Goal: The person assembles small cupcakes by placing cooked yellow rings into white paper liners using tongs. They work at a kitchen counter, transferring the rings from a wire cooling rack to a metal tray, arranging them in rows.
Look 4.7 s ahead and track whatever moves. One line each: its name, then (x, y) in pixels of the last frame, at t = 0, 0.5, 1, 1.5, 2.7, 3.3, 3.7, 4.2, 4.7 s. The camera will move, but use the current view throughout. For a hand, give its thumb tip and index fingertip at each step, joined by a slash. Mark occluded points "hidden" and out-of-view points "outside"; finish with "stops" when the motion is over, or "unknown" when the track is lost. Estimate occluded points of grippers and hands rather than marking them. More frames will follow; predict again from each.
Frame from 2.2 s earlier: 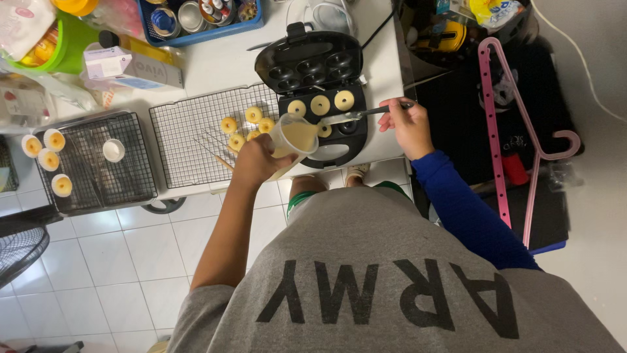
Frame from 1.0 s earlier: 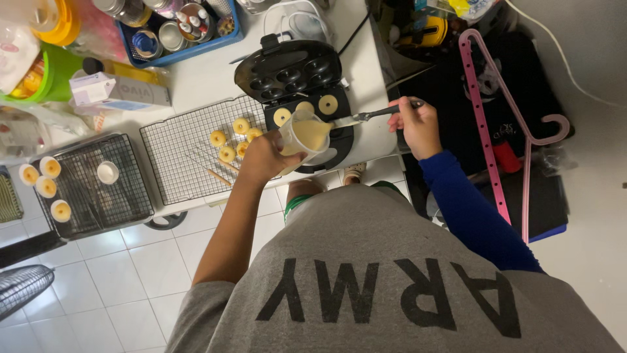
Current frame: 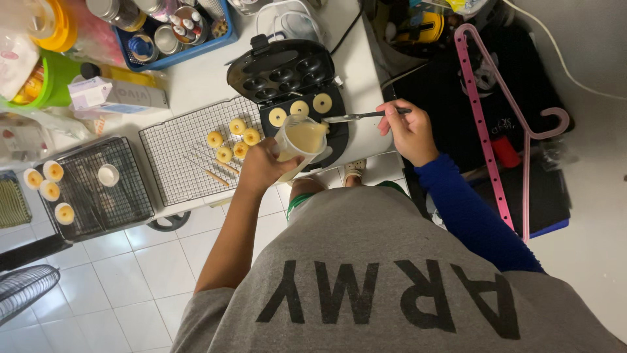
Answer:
black-handled spatula: (365, 116) (368, 118) (361, 124) (370, 114) (372, 118) (375, 126) (374, 133) stops
right hand: (387, 109)/(378, 111) (396, 109)/(384, 114) (385, 117)/(375, 121) (408, 101)/(395, 109) (401, 107)/(390, 113) (410, 116)/(399, 121) (413, 127)/(401, 132) (415, 132)/(404, 136) (410, 132)/(403, 136)

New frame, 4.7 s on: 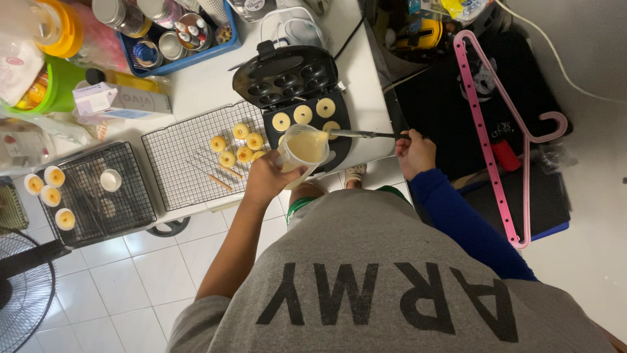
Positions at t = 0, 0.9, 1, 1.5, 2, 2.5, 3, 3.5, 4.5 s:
clear plastic batter jug: (304, 150) (299, 144) (294, 142) (233, 115) (195, 59) (197, 67) stops
black-handled spatula: (372, 134) (345, 126) (311, 125) (204, 57) stops
black donut maker lid: (285, 76) (285, 76) (285, 76) (283, 77) (300, 84) (325, 117) (345, 120) (342, 129) (307, 108)
left hand: (304, 171)/(285, 165) (297, 167)/(283, 161) (293, 166)/(280, 159) (219, 143)/(219, 152) (195, 91)/(210, 92) (206, 97)/(217, 96) (250, 97)/(244, 96) (331, 184)/(332, 184) (200, 192)/(211, 199)
right hand: (411, 131)/(404, 135) (356, 116)/(352, 116) (317, 130)/(314, 122) (255, 67)/(252, 47) (285, 77)/(285, 64) (326, 165)/(323, 155) (347, 175)/(346, 163) (351, 178)/(350, 172) (277, 180)/(275, 170)

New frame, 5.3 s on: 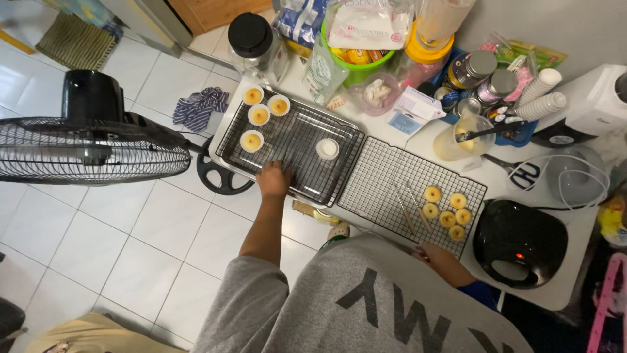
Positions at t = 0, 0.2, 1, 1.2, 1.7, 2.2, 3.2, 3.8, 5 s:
metal tongs: (289, 155) (299, 156) (554, 293) (546, 301) (484, 259) (416, 217) (437, 233) (429, 193) (416, 208)
stack of white paper liners: (327, 149) (327, 149) (327, 149) (327, 149) (327, 149) (323, 152) (376, 186) (369, 183) (369, 183)
wooden-handled dipping fork: (403, 208) (403, 208) (406, 229) (405, 223) (403, 208) stops
mini yellow donut: (432, 194) (432, 194) (432, 194) (432, 194) (432, 194) (432, 194) (432, 194) (425, 171) (411, 156)
left hand: (290, 169)/(281, 163) (305, 173)/(296, 167) (413, 223)/(408, 218) (422, 210)/(420, 207) (380, 188)/(372, 192) (316, 154)/(307, 152) (370, 181)/(369, 177) (354, 204)/(347, 193) (332, 214)/(328, 208)
right hand: (415, 257)/(417, 248) (404, 248)/(406, 234) (535, 315)/(538, 321) (536, 326)/(540, 320) (486, 288)/(493, 277) (418, 243)/(430, 237) (433, 255)/(450, 250) (427, 215)/(439, 208) (419, 233)/(426, 227)

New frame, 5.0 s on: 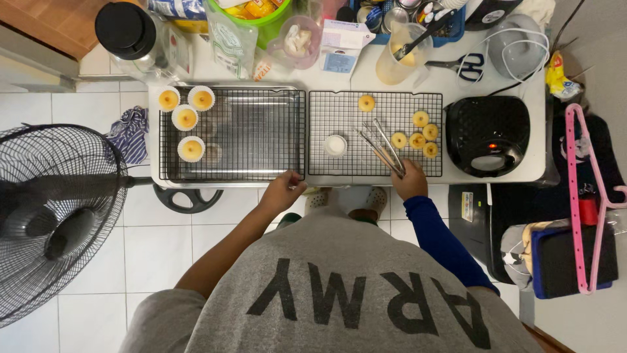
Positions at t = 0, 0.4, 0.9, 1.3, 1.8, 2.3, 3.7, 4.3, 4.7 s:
metal tongs: (383, 147) (371, 144) (359, 129) (359, 140) (344, 115) (356, 127) (381, 122) (415, 131) (380, 137)
mini yellow donut: (420, 119) (420, 119) (420, 119) (420, 119) (420, 119) (420, 119) (420, 119) (410, 110) (369, 112)
mini yellow donut: (399, 140) (399, 140) (399, 140) (399, 140) (399, 140) (399, 140) (372, 96) stops
left hand: (306, 185)/(299, 180) (304, 186)/(298, 180) (299, 183)/(295, 180) (295, 180)/(292, 179) (290, 177)/(289, 177) (289, 169)/(288, 168) (303, 172)/(300, 169) stops
right hand: (394, 170)/(398, 162) (382, 168)/(391, 164) (369, 151)/(373, 146) (367, 164)/(370, 162) (349, 137)/(359, 136) (357, 147)/(368, 150) (379, 139)/(394, 131) (412, 150)/(423, 147) (383, 155)/(393, 149)

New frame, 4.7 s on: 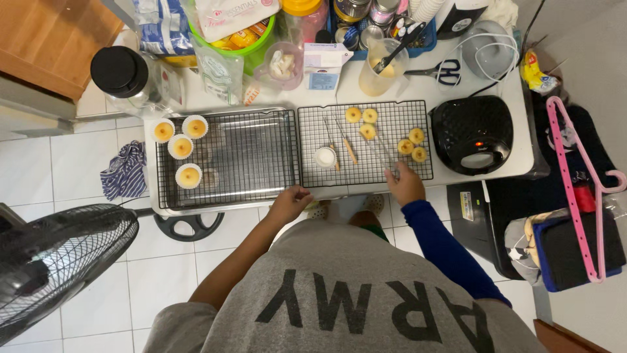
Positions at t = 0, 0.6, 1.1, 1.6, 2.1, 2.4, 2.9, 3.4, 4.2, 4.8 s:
metal tongs: (381, 154) (412, 151) (403, 150) (385, 158) (387, 156) (394, 160) (383, 149) (379, 162) (383, 153) (407, 167)
mini yellow donut: (367, 130) (351, 132) stops
mini yellow donut: (416, 135) (416, 135) (395, 126) (372, 134) (376, 133) (381, 133) (378, 130) (369, 134) (369, 127) (366, 127)
right hand: (386, 171)/(395, 165) (408, 169)/(421, 166) (403, 168)/(411, 165) (390, 178)/(402, 170) (394, 179)/(398, 179) (395, 184)/(406, 178) (391, 173)/(385, 178) (390, 171)/(376, 180) (386, 173)/(398, 168) (406, 186)/(417, 182)

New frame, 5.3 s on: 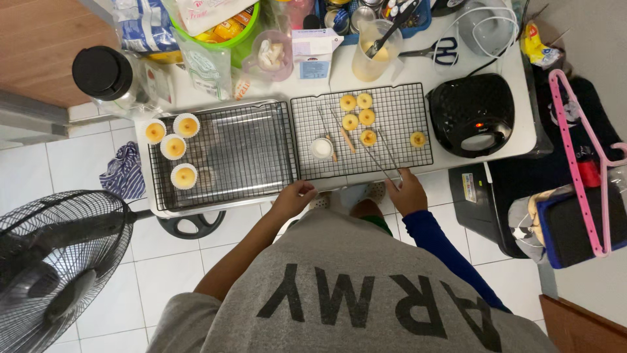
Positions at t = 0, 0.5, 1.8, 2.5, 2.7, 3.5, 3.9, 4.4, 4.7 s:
metal tongs: (383, 160) (375, 158) (367, 159) (359, 169) (357, 172) (424, 165) (406, 161) (381, 156) (390, 158)
mini yellow donut: (417, 139) (417, 139) (417, 139) (417, 139) (417, 139) (417, 139) (399, 134) (376, 128) (388, 129)
right hand: (387, 181)/(399, 169) (388, 174)/(374, 182) (377, 182)/(384, 176) (371, 188)/(376, 189) (369, 194)/(374, 194) (420, 188)/(435, 186) (407, 185)/(415, 184) (394, 174)/(381, 179) (404, 170)/(388, 178)

